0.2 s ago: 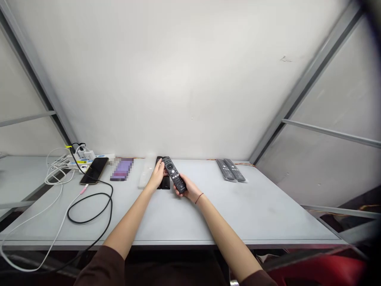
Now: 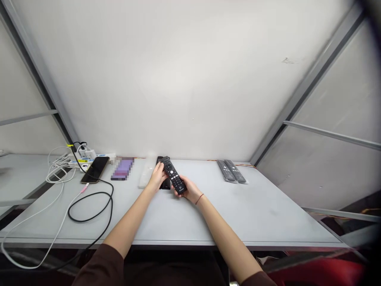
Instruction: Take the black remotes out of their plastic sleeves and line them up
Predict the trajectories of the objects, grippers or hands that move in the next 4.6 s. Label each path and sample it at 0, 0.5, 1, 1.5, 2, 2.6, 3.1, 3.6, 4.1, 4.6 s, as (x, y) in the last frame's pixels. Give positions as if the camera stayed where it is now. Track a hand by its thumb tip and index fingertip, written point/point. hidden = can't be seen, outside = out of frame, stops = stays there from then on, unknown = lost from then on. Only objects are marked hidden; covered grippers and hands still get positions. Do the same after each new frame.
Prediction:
black remote control: (174, 176) (171, 174) (171, 169) (173, 167) (182, 177) (185, 192) (177, 175) (174, 168) stops
black battery cover: hidden hidden (176, 179) (178, 179) (191, 178) (194, 183) (192, 182) (185, 183) (177, 185) (176, 184)
left hand: (163, 164)/(166, 161) (162, 163)/(166, 161) (172, 167)/(175, 167) (176, 170)/(176, 165) (183, 179)/(182, 173) (191, 200)/(188, 196) (183, 188)/(182, 188) (177, 177)/(176, 177) (171, 182)/(170, 176) (172, 183)/(172, 178)
right hand: (179, 175)/(172, 181) (175, 181)/(173, 184) (176, 175)/(175, 180) (177, 174)/(175, 176) (189, 175)/(190, 176) (195, 176)/(195, 180) (192, 178)/(193, 178) (185, 183)/(184, 179) (178, 187)/(178, 184) (179, 190)/(174, 181)

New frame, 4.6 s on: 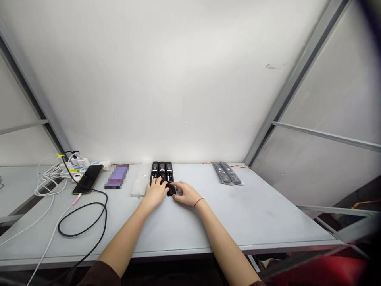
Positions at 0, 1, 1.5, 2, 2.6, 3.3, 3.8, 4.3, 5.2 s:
black remote control: (221, 172) (221, 172) (221, 172) (210, 174) (171, 174) (165, 181) (163, 186) (179, 177) (180, 178)
clear plastic sleeve: (221, 172) (221, 172) (221, 172) (209, 176) (172, 179) (161, 170) (144, 165) (138, 179) (139, 179)
left hand: (168, 188)/(168, 184) (165, 188)/(166, 183) (169, 186)/(169, 179) (171, 185)/(172, 181) (172, 173)/(177, 175) (156, 168)/(169, 171) (134, 163)/(141, 158) (132, 167)/(132, 166) unknown
right hand: (175, 196)/(170, 186) (178, 187)/(177, 181) (218, 181)/(221, 178) (205, 174)/(210, 175) (170, 196)/(168, 184) (167, 197)/(165, 193) (168, 200)/(172, 199) (178, 183)/(180, 186) (179, 183)/(181, 185)

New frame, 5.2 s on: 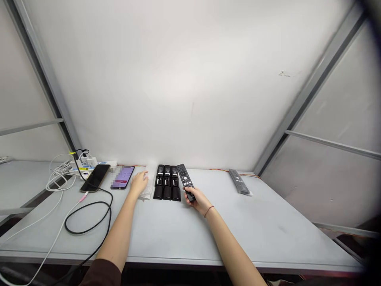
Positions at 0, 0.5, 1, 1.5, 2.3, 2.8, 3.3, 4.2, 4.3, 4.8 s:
black remote control: (186, 183) (183, 183) (178, 185) (181, 180) (186, 179) (185, 178) (192, 189) (195, 205) (195, 204) (191, 188)
black battery cover: hidden hidden hidden (186, 193) (189, 191) (190, 191) (204, 187) (202, 195) (203, 196) (204, 192)
right hand: (185, 188)/(186, 190) (184, 186)/(181, 190) (183, 187)/(177, 192) (184, 182)/(182, 188) (188, 182)/(186, 188) (186, 182)/(185, 186) (199, 184)/(200, 187) (200, 187)/(201, 189) (201, 187)/(202, 189) (203, 194)/(201, 188)

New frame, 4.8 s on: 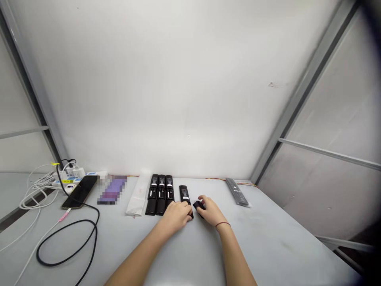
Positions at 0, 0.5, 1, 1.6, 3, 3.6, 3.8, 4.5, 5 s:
black remote control: (186, 201) (181, 189) (179, 188) (178, 191) stops
black remote control: (236, 191) (236, 191) (236, 191) (236, 191) hidden (160, 189) (162, 203) (164, 201) (184, 191)
clear plastic sleeve: (236, 191) (236, 191) (236, 191) (236, 191) hidden (160, 186) (158, 185) (137, 181) (137, 191)
black battery cover: (199, 207) (195, 204) (192, 207) (182, 211) stops
left hand: (190, 217)/(190, 216) (184, 201)/(184, 201) (181, 199)/(181, 199) (170, 214)/(166, 202) (175, 191)/(176, 190) (152, 179)/(169, 182) (150, 177)/(161, 174) (116, 180)/(124, 173) (137, 184)/(136, 176)
right hand: (199, 207)/(197, 200) (194, 209)/(190, 200) (193, 215)/(187, 202) (183, 219)/(182, 206) unknown

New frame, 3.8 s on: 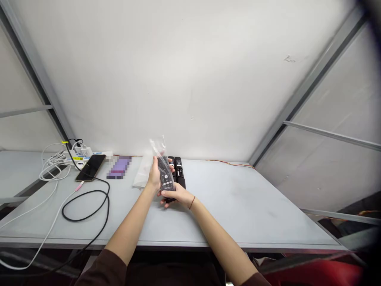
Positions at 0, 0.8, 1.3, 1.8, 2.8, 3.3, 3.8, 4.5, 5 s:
black remote control: (166, 176) (167, 176) (186, 168) (184, 170) (175, 172) (176, 167) (178, 165) (186, 162) (197, 189)
clear plastic sleeve: (163, 161) (142, 159) (142, 168) (143, 170) stops
black battery cover: hidden hidden hidden hidden hidden (180, 177) (182, 177) (202, 176) (205, 181)
left hand: (155, 155)/(165, 152) (123, 157)/(130, 152) (142, 162)/(141, 155) (143, 163)/(143, 156) (165, 155)/(179, 161) (171, 159)/(179, 164) (179, 165)/(182, 169) (188, 166)/(187, 163) (201, 186)/(199, 185)
right hand: (161, 194)/(160, 192) (169, 190)/(171, 185) (182, 176)/(185, 175) (181, 177)/(184, 177) (179, 172)/(170, 178) (173, 175)/(176, 173) (178, 171)/(177, 178) (200, 173)/(200, 172) (207, 177)/(208, 180)

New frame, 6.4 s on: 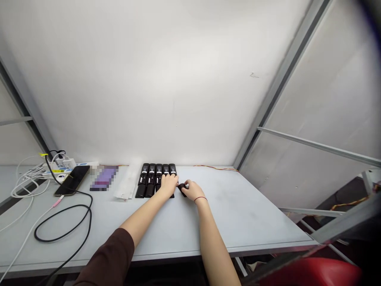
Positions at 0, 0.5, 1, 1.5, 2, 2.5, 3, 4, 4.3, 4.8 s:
black battery cover: (183, 188) (179, 192) (176, 191) stops
left hand: (178, 183)/(177, 182) (161, 188)/(161, 185) (158, 198)/(155, 191) (157, 198)/(156, 191) (157, 196)/(156, 190) stops
right hand: (183, 188)/(184, 185) (178, 190)/(180, 187) (172, 191)/(176, 187) (165, 197)/(169, 189) (168, 196)/(169, 188) (175, 197)/(174, 187) (175, 196)/(174, 186) (173, 196)/(173, 186) (172, 197)/(171, 187) (171, 194)/(172, 186)

